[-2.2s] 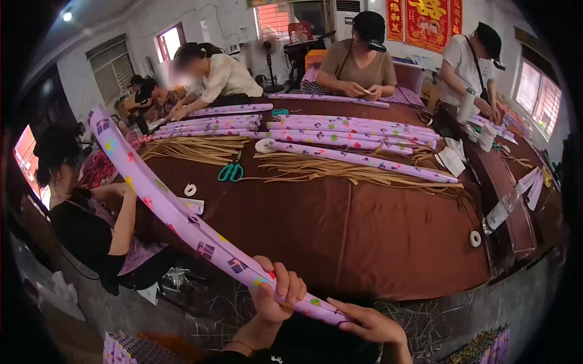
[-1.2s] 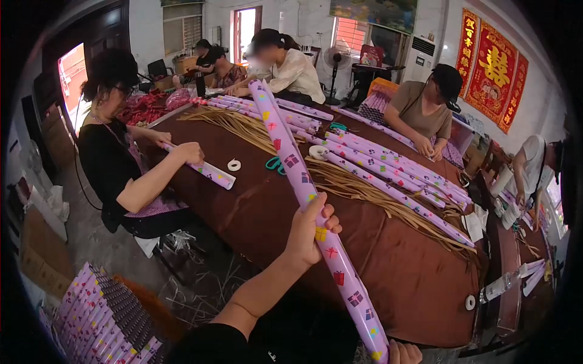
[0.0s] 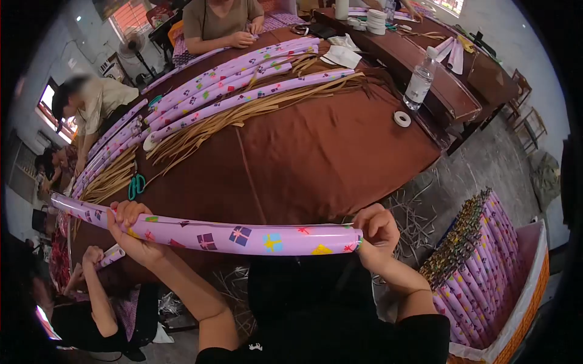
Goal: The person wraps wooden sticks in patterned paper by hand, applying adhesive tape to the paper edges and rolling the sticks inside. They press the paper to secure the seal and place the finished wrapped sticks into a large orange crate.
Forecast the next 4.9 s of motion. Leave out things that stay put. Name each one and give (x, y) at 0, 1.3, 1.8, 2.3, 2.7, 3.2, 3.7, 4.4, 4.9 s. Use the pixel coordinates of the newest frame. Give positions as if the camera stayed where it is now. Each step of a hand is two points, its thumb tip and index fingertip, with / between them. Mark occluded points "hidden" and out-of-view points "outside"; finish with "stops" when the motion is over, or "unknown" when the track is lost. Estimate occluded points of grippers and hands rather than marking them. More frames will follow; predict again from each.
purple patterned paper roll: (169, 231) (156, 236) (164, 231) (151, 235) (149, 220) (156, 236) (150, 233) (143, 268) (135, 262)
left hand: (106, 212)/(112, 207) (95, 231)/(99, 220) (112, 209)/(117, 204) (99, 225)/(102, 217) (132, 215)/(134, 208) (148, 233)/(143, 229) (143, 229)/(140, 225) (123, 264)/(114, 256) (110, 274)/(102, 249)
right hand: (347, 236)/(366, 229) (334, 213)/(325, 248) (345, 238)/(349, 231) (365, 207)/(345, 256) (359, 211)/(342, 215) (356, 240)/(356, 227) (370, 250)/(376, 233) (346, 236)/(338, 234) (327, 264)/(317, 270)

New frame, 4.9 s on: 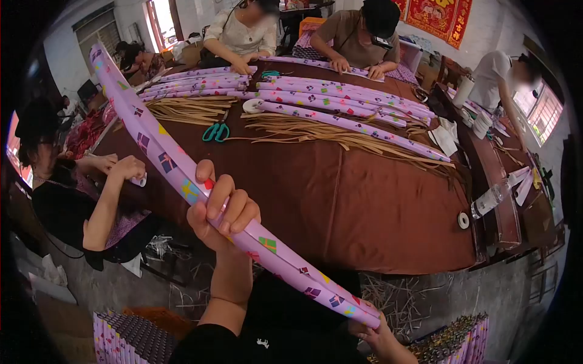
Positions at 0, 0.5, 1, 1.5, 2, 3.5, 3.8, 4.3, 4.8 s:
purple patterned paper roll: (208, 205) (234, 181) (229, 181) (267, 178) (294, 200) (302, 272) (306, 277) (235, 206) (208, 193)
left hand: (193, 204)/(200, 174) (236, 167)/(237, 157) (224, 174)/(232, 156) (283, 177)/(274, 172) (298, 210)/(300, 198) (184, 273)/(203, 282) (180, 284)/(200, 289) (172, 213)/(179, 181) (169, 152)/(173, 155)
right hand: (360, 304)/(349, 304) (347, 313)/(360, 293) (345, 307)/(338, 316) (370, 299)/(363, 312) (447, 271)/(439, 261) (414, 255)/(422, 249) (419, 258)/(427, 246) (380, 259)/(389, 240) (351, 290)/(350, 256)

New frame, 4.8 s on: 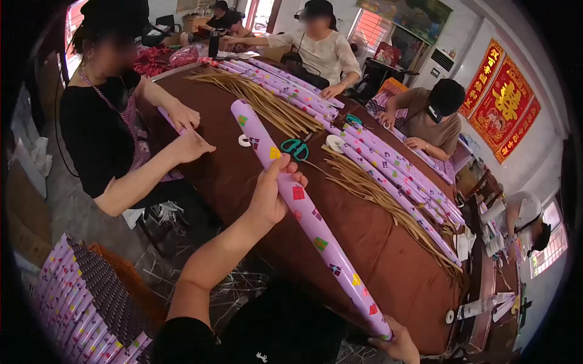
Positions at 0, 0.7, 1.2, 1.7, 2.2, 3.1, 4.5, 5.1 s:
purple patterned paper roll: (310, 218) (319, 113) (280, 74) (277, 76) (284, 80) (289, 76) hidden hidden
purple patterned paper roll: hidden hidden hidden hidden hidden hidden outside (180, 357)
left hand: (286, 156)/(285, 159) (337, 218)/(340, 213) (330, 217)/(338, 209) (329, 213)/(336, 204) (329, 211)/(336, 202) (326, 210)/(331, 202) outside/(130, 342) (277, 330)/(272, 319)
right hand: (368, 340)/(380, 314) (357, 186)/(367, 168) (307, 105)/(313, 95) (311, 98)/(314, 88) (314, 97)/(312, 92) (282, 96)/(284, 89) (278, 280)/(274, 276) (279, 281)/(271, 270)

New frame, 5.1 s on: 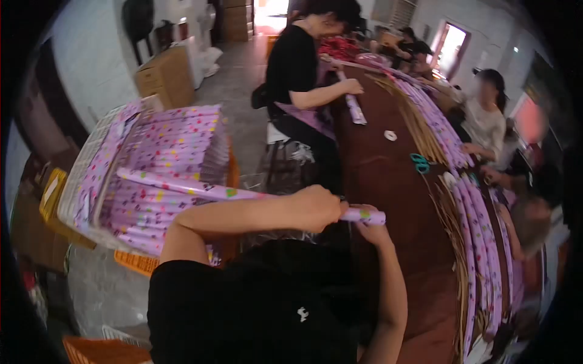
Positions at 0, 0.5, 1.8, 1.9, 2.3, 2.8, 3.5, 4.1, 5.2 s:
purple patterned paper roll: (246, 196) (430, 177) (399, 277) (403, 283) (400, 303) (402, 306) (405, 318) (391, 314) (395, 316)
left hand: (330, 221)/(335, 211) (377, 319)/(390, 313) (386, 261)/(395, 257) (385, 262)/(396, 257) (391, 256)/(402, 257) (395, 236)/(403, 239) (380, 247)/(399, 249) (374, 254)/(393, 256) (382, 272)/(395, 271)
right hand: (352, 218)/(354, 206) (433, 211)/(434, 194) (396, 301)/(398, 299) (398, 298)/(401, 296) (384, 309)/(396, 315) (388, 328)/(402, 330) (398, 331)/(409, 331) (380, 334)/(397, 330) (382, 342)/(396, 338)

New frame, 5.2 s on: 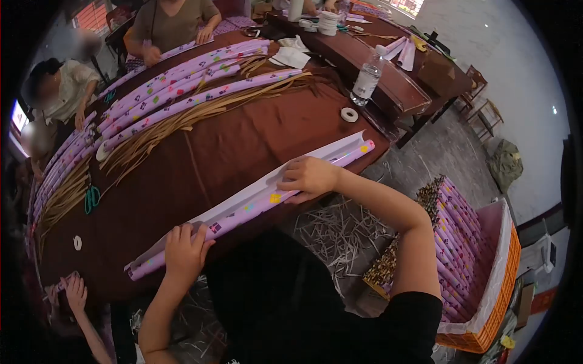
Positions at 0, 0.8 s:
purple patterned paper roll: (255, 203) (219, 218)
right hand: (290, 202)/(282, 188) (343, 109)/(353, 114)

